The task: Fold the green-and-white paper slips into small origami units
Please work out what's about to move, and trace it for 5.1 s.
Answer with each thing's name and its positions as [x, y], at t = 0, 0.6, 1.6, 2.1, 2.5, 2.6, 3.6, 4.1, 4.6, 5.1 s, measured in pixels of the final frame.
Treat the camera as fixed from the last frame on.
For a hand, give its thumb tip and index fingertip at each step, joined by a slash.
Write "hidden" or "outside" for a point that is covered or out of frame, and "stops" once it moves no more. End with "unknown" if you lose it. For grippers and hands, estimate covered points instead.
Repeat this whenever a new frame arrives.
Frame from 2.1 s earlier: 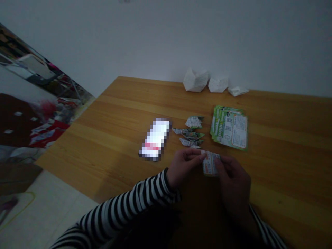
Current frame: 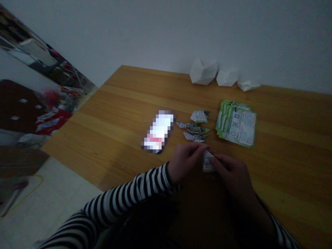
green-and-white printed paper slip: [209, 161] [211, 158] [206, 153] [208, 154] [210, 155] [211, 155] [208, 154] [207, 156] [209, 158] [209, 158]
left hand: [208, 148]/[213, 149] [212, 154]/[216, 141] [207, 148]/[209, 140] [208, 147]/[209, 145] [209, 149]/[210, 148] [209, 149]/[209, 148] [210, 151]/[209, 149] [208, 156]/[211, 154] [214, 157]/[210, 159] [204, 142]/[212, 148]
right hand: [210, 158]/[205, 156] [216, 156]/[207, 155] [214, 159]/[218, 151] [217, 155]/[213, 159] [220, 156]/[217, 159] [221, 156]/[218, 160] [218, 155]/[221, 154] [213, 158]/[211, 157] [215, 162]/[211, 161] [217, 159]/[214, 154]

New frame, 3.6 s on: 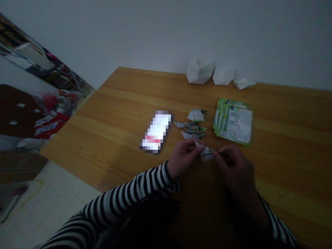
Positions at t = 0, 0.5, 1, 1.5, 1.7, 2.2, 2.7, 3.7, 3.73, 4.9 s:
green-and-white printed paper slip: [206, 153] [204, 154] [206, 157] [207, 156] [216, 145] [209, 160] [219, 172] [207, 146] [207, 146] [207, 159]
left hand: [207, 149]/[207, 148] [206, 154]/[209, 152] [211, 155]/[208, 157] [200, 141]/[209, 146] [208, 149]/[204, 131] [209, 152]/[210, 146] [214, 173]/[220, 171] [209, 151]/[203, 151] [209, 151]/[203, 151] [208, 155]/[212, 152]
right hand: [216, 153]/[219, 152] [210, 157]/[208, 155] [213, 160]/[209, 160] [215, 157]/[212, 153] [222, 154]/[226, 142] [212, 160]/[210, 148] [216, 159]/[214, 141] [210, 158]/[212, 156] [209, 157]/[211, 157] [214, 156]/[212, 153]

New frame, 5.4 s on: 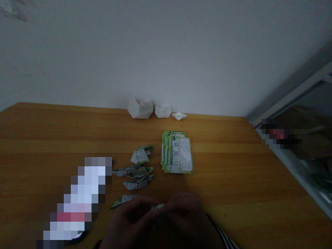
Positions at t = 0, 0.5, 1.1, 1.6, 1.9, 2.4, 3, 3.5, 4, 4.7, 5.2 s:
green-and-white printed paper slip: [158, 209] [158, 208] [156, 208] [158, 212] [165, 205] [155, 207] [160, 212] [159, 212] [159, 211] [156, 212] [161, 205]
left hand: [160, 212]/[161, 209] [156, 212]/[161, 207] [152, 214]/[160, 202] [155, 213]/[160, 218] [159, 218]/[165, 198] [157, 207]/[156, 196] [155, 207]/[160, 201] [154, 212]/[163, 199] [156, 215]/[165, 203] [156, 213]/[158, 203] [155, 208]/[157, 202]
right hand: [165, 215]/[157, 215] [163, 205]/[160, 201] [160, 206]/[161, 204] [163, 207]/[165, 215] [171, 194]/[174, 196] [161, 203]/[161, 200] [163, 203]/[157, 186] [163, 206]/[156, 191] [163, 205]/[156, 189] [144, 235]/[154, 189] [167, 204]/[162, 186]

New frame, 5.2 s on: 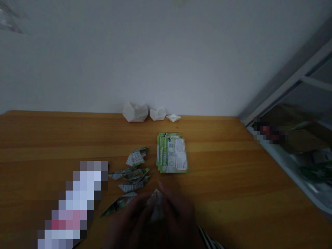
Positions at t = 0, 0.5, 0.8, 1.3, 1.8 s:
left hand: [151, 208]/[153, 202] [153, 214]/[155, 188] [154, 210]/[154, 187] [151, 205]/[152, 187] [150, 204]/[150, 198]
right hand: [163, 203]/[157, 186] [161, 217]/[158, 184] [162, 223]/[158, 183] [157, 225]/[157, 184] [159, 202]/[156, 193]

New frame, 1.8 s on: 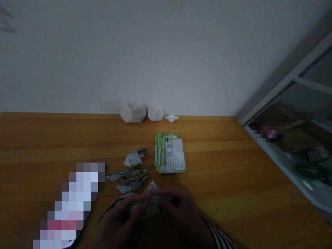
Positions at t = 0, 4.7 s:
green-and-white printed paper slip: [150, 201] [163, 206]
right hand: [157, 202]/[154, 193] [162, 202]/[158, 182]

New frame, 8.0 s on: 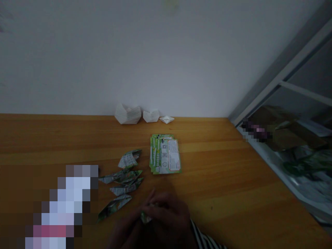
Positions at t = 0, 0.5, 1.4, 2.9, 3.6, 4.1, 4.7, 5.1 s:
green-and-white printed paper slip: [148, 214] [154, 206] [148, 215] [145, 205] [149, 201] [145, 203] [149, 205] [148, 205]
left hand: [149, 216]/[155, 203] [149, 214]/[153, 194] [146, 209]/[145, 187] [149, 214]/[148, 190] unknown
right hand: [150, 217]/[142, 212] [159, 204]/[148, 200] [149, 212]/[141, 211] [145, 219]/[149, 222] [147, 208]/[152, 187] [156, 201]/[154, 191] [154, 203]/[153, 213] [157, 205]/[159, 216]

